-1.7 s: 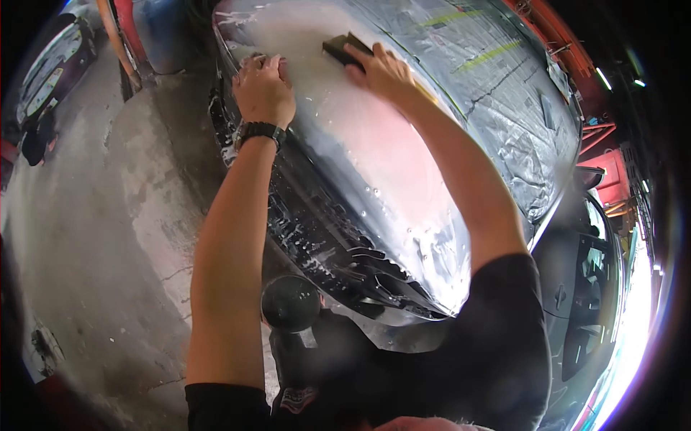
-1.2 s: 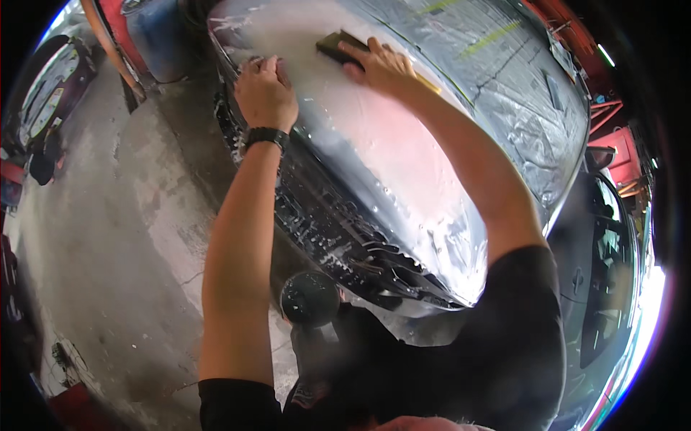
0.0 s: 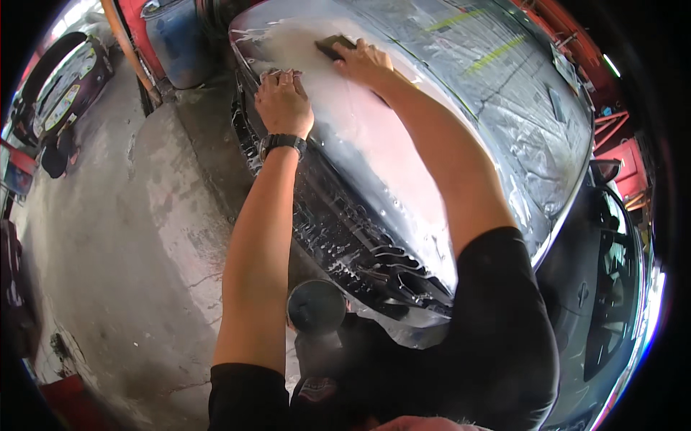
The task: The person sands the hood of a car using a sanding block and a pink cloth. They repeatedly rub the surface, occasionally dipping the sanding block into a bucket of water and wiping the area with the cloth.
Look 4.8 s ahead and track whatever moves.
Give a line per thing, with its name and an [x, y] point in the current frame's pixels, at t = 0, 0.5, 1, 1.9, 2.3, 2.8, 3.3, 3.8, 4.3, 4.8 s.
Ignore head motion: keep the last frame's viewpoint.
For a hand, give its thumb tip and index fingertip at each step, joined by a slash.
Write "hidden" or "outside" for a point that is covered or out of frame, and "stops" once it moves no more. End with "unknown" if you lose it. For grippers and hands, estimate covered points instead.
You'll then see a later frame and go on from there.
black sanding block with sandpaper: [354, 60] [386, 59] [400, 64] [406, 144] [419, 85] [416, 119] [408, 156] [417, 159] [424, 165] [412, 163]
pink cloth: [289, 77] [298, 82] [294, 83] [279, 80] [283, 76] [285, 80] [273, 83] [276, 84] [278, 83] [272, 83]
left hand: [295, 76]/[290, 72] [301, 78]/[297, 74] [297, 75]/[294, 70] [288, 84]/[284, 79] [295, 78]/[291, 74] [295, 83]/[291, 79] [275, 82]/[274, 77] stops
right hand: [335, 62]/[337, 44] [367, 60]/[368, 42] [383, 63]/[392, 51] [401, 140]/[396, 115] [397, 75]/[405, 58] [411, 129]/[412, 103] [400, 175]/[404, 141] [409, 174]/[411, 141] [414, 185]/[422, 151] [400, 172]/[409, 140]

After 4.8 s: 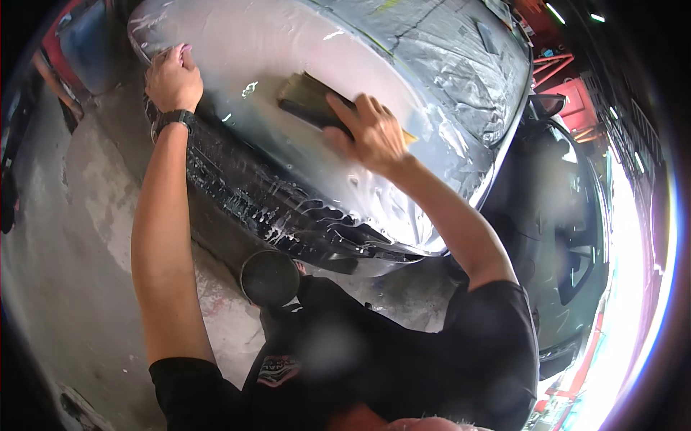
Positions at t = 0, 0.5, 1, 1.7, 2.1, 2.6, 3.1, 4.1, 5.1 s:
black sanding block with sandpaper: [337, 112] [327, 85] [323, 75] [334, 117] [329, 79] [332, 67] [338, 53] [347, 30] [277, 18]
pink cloth: [185, 54] [189, 50] [189, 49] [182, 53] [179, 53] [179, 54] [186, 51] [195, 47] [205, 46]
left hand: [188, 50]/[185, 46] [191, 48]/[187, 43] [191, 45]/[186, 40] [185, 51]/[181, 46] [184, 49]/[181, 45] [183, 49]/[179, 46] [188, 45]/[184, 41] [200, 42]/[197, 39] [205, 40]/[202, 38]
right hand: [324, 123]/[332, 89] [313, 98]/[321, 67] [311, 88]/[321, 59] [319, 136]/[327, 102] [312, 94]/[321, 65] [312, 77]/[324, 51] [317, 60]/[332, 40] [328, 33]/[336, 15] [257, 27]/[259, 8]

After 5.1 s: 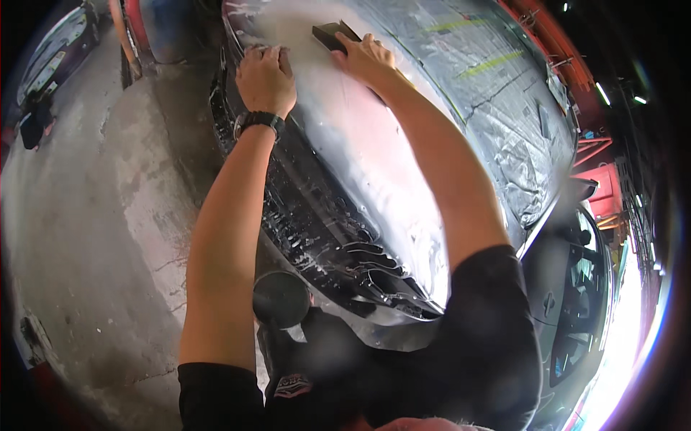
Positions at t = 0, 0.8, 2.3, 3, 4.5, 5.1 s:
black sanding block with sandpaper: [353, 51] [363, 102] [402, 92] [420, 161] [411, 150] [478, 243]
pink cloth: [283, 58] [257, 61] [262, 60] [250, 61] [241, 56] [395, 85]
left hand: [284, 52]/[281, 49] [261, 56]/[258, 51] [267, 56]/[264, 53] [255, 59]/[252, 54] [251, 56]/[240, 46] [392, 81]/[402, 75]
right hand: [333, 54]/[338, 35] [349, 116]/[356, 89] [388, 101]/[397, 78] [412, 180]/[417, 145] [397, 165]/[408, 133] [465, 252]/[486, 232]

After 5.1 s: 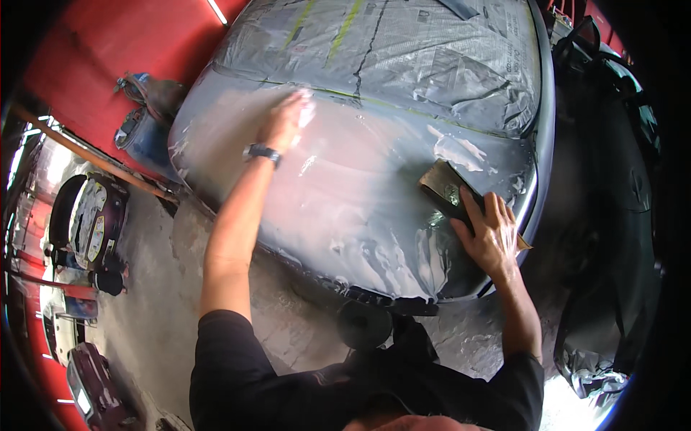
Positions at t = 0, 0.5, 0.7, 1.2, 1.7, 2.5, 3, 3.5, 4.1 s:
black sanding block with sandpaper: [466, 205] [500, 195] [478, 206] [320, 163] [337, 168] [262, 126] [301, 177] [283, 190] [303, 196]
pink cloth: [304, 110] [359, 185] [235, 157] [230, 149] [235, 135] [204, 171] stops
left hand: [299, 111]/[305, 97] [357, 197]/[375, 185] [237, 164]/[240, 149] [241, 156]/[230, 148] [241, 134]/[231, 133] [212, 170]/[198, 172] [211, 173]/[198, 174] stops
right hand: [458, 223]/[468, 188] [498, 199]/[507, 166] [476, 215]/[480, 179] [315, 182]/[302, 154] [342, 191]/[322, 162] [259, 139]/[249, 121] [313, 193]/[288, 177] [297, 208]/[272, 191] [316, 216]/[292, 197]

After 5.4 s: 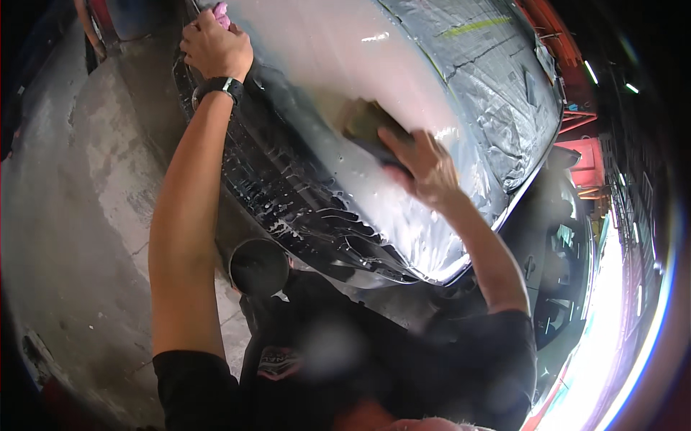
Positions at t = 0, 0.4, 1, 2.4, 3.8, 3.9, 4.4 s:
black sanding block with sandpaper: [389, 142] [345, 51] [347, 27] [332, 56] [378, 9] [362, 22] [391, 19]
right hand: [383, 159]/[379, 125] [339, 68]/[336, 37] [329, 36]/[330, 12] [325, 80]/[317, 47] [357, 14]/outside [349, 28]/[358, 6] [375, 16]/[382, 2]

